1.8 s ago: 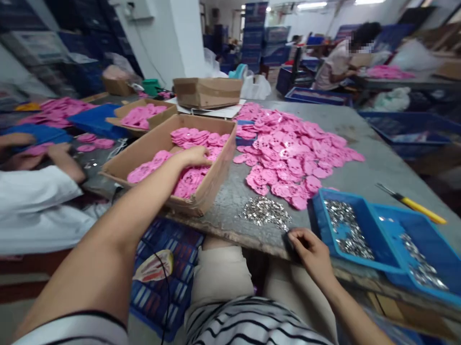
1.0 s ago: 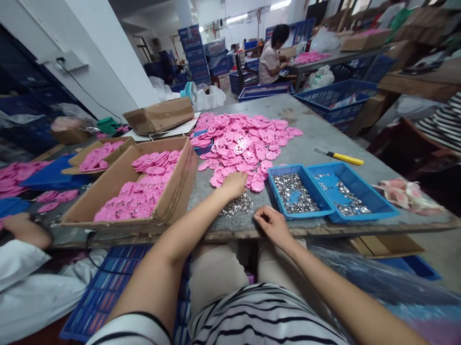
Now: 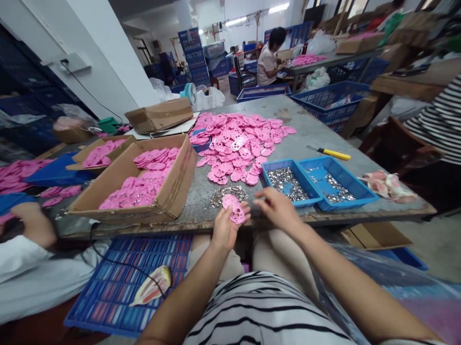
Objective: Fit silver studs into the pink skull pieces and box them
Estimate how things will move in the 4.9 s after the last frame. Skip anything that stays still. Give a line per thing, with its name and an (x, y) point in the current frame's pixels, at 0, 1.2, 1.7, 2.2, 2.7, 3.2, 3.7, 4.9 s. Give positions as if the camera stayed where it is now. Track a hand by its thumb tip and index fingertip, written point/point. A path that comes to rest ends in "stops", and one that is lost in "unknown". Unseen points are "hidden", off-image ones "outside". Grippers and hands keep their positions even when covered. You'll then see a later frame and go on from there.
pink plastic skull piece: (233, 208) (240, 211) (238, 215) (235, 214) (234, 212) (240, 214) stops
small silver stud: hidden (260, 200) (247, 216) (245, 217) (246, 212) (246, 217) (247, 218) hidden
left hand: (236, 202)/(237, 202) (253, 216)/(244, 210) (250, 221)/(242, 213) (247, 220)/(239, 214) (232, 207)/(235, 205) (232, 208)/(240, 203) (234, 205)/(242, 203) (248, 223)/(244, 209)
right hand: (256, 196)/(253, 195) (263, 199)/(261, 203) (251, 217)/(250, 224) (248, 218)/(248, 223) (244, 210)/(249, 216) (246, 216)/(251, 223) (245, 217)/(249, 223) (284, 192)/(284, 193)

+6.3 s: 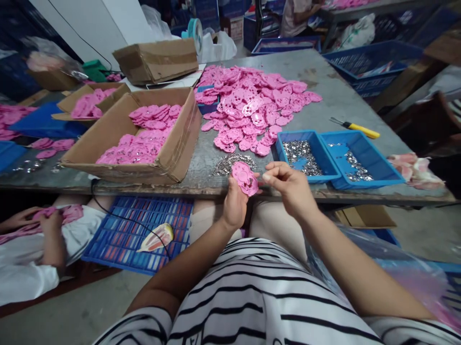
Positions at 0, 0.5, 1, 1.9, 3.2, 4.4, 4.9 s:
small silver stud: (261, 176) (252, 179) (251, 180) hidden hidden hidden hidden
small silver stud: hidden hidden hidden hidden (359, 145) (255, 183) (254, 183)
left hand: (233, 172)/(250, 172) (224, 175)/(244, 164) (225, 177)/(245, 163) (254, 188)/(245, 176) (254, 190)/(247, 177) (261, 185)/(248, 182) (257, 184)/(243, 180)
right hand: (262, 173)/(268, 178) (249, 179)/(254, 185) (248, 180)/(254, 185) unknown

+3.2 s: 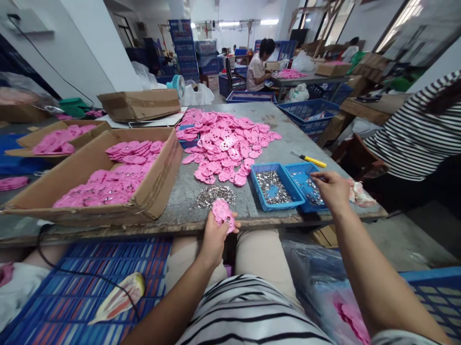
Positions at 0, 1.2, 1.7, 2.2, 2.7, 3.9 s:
pink plastic skull piece: (223, 215) (222, 215) (217, 213) (218, 212) (224, 213) (234, 220)
small silver stud: (310, 174) (233, 214) (232, 214) (232, 214) (236, 211) hidden
left hand: (233, 221)/(226, 208) (237, 216)/(226, 213) (234, 215)/(222, 211) (233, 216)/(222, 211) (229, 216)/(225, 205) (235, 222)/(237, 202)
right hand: (308, 178)/(305, 178) (232, 214)/(233, 220) (232, 214)/(234, 220) (232, 214)/(236, 221) (233, 208)/(239, 216) (234, 219)/(244, 224)

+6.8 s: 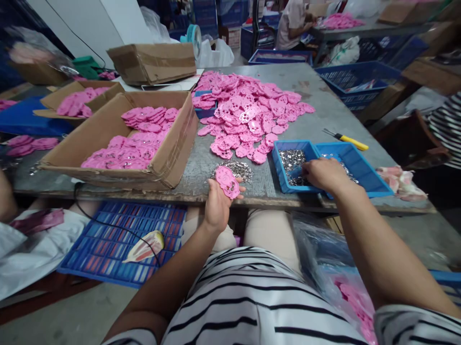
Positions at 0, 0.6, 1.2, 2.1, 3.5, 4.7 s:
pink plastic skull piece: (228, 182) (215, 176) (227, 184) (226, 184) (231, 182) (235, 188)
left hand: (209, 174)/(233, 175) (193, 171)/(217, 164) (231, 176)/(229, 177) (238, 182)/(229, 179) (250, 186)/(235, 182) (248, 200)/(234, 178)
right hand: (305, 174)/(303, 178) (252, 184)/(249, 183) (255, 175)/(254, 180) (252, 177)/(250, 180) (243, 187)/(249, 190) (243, 186)/(249, 193)

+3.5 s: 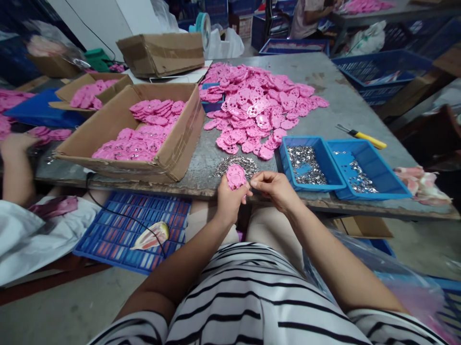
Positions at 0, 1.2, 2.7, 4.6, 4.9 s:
left hand: (255, 181)/(240, 178) (252, 195)/(239, 172) (241, 188)/(235, 161) unknown

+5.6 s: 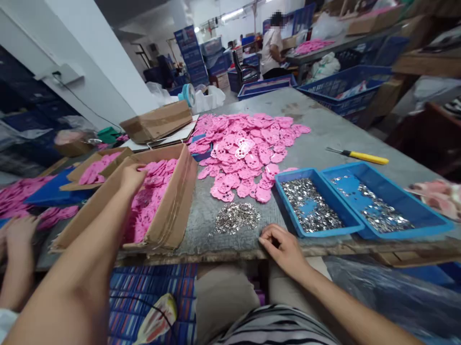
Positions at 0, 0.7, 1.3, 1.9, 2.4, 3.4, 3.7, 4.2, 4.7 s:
pink plastic skull piece: hidden hidden (254, 215) (224, 248) (233, 251) (239, 246) (236, 242) (237, 241) (241, 241)
small silver stud: hidden hidden hidden hidden (259, 229) (255, 251) (252, 253) (253, 249) (259, 243)
left hand: (146, 169)/(149, 167) (259, 196)/(263, 197) (246, 207)/(247, 203) (227, 243)/(226, 238) (243, 250)/(236, 241) (260, 253)/(246, 239) (260, 253)/(242, 241) (258, 251)/(242, 241) (237, 238)/(245, 227)
right hand: (260, 235)/(265, 244) (260, 237)/(264, 243) (265, 227)/(262, 216) (272, 231)/(266, 226) (255, 228)/(260, 232) (253, 253)/(255, 247) (251, 257)/(256, 253) (252, 252)/(259, 252) (257, 247)/(264, 248)

